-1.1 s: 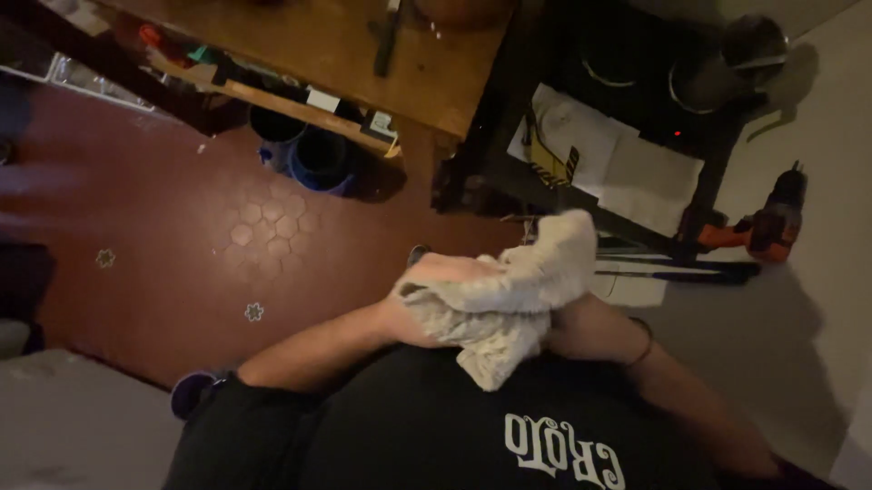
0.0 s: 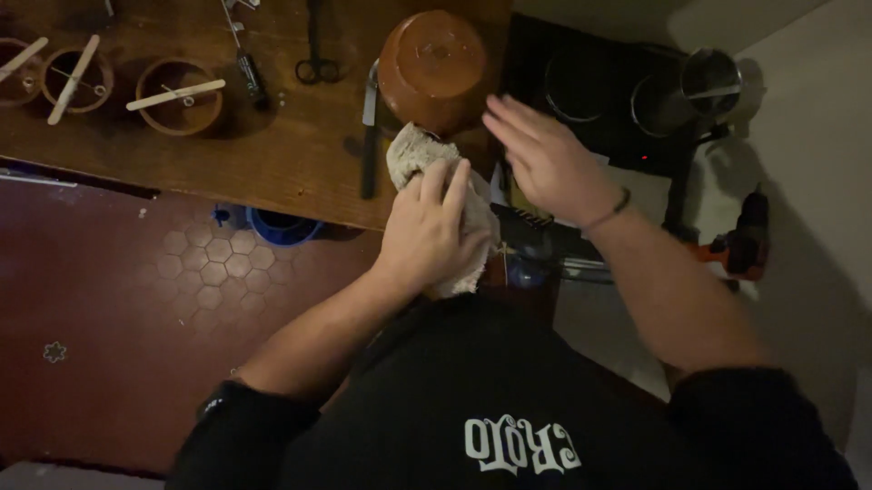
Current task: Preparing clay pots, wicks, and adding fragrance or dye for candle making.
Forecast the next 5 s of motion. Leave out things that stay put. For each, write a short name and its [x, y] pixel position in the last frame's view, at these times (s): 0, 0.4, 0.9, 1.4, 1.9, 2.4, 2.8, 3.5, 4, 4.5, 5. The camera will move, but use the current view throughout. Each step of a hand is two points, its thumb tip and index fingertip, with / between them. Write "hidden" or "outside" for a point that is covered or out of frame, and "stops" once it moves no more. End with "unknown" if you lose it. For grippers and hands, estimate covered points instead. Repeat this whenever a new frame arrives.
off-white cloth rag: [443, 204] [448, 209] [451, 211] [448, 209] [446, 218] [472, 268] [449, 247] [372, 320] [372, 338] [387, 346] [385, 366]
large terracotta clay pot: [433, 71] [433, 71] [433, 71] [433, 71] [433, 71] [433, 71] [433, 71] [414, 84] [435, 99] [373, 127] [352, 154]
left hand: [485, 236]/[469, 161] [478, 209]/[462, 154] [456, 195]/[451, 159] [458, 194]/[453, 160] [457, 198]/[451, 182] [481, 273]/[472, 209] [443, 273]/[435, 214] [386, 335]/[360, 276] [395, 365]/[376, 298] [407, 369]/[385, 300] [419, 355]/[407, 295]
right hand: [503, 149]/[481, 119] [514, 48]/[470, 14] [481, 63]/[441, 60] [498, 8]/outside outside [551, 246]/[477, 240] [520, 175]/[466, 201] [372, 83]/[367, 61] [429, 72]/[434, 23] [368, 76]/[388, 44] [396, 413]/[341, 354]

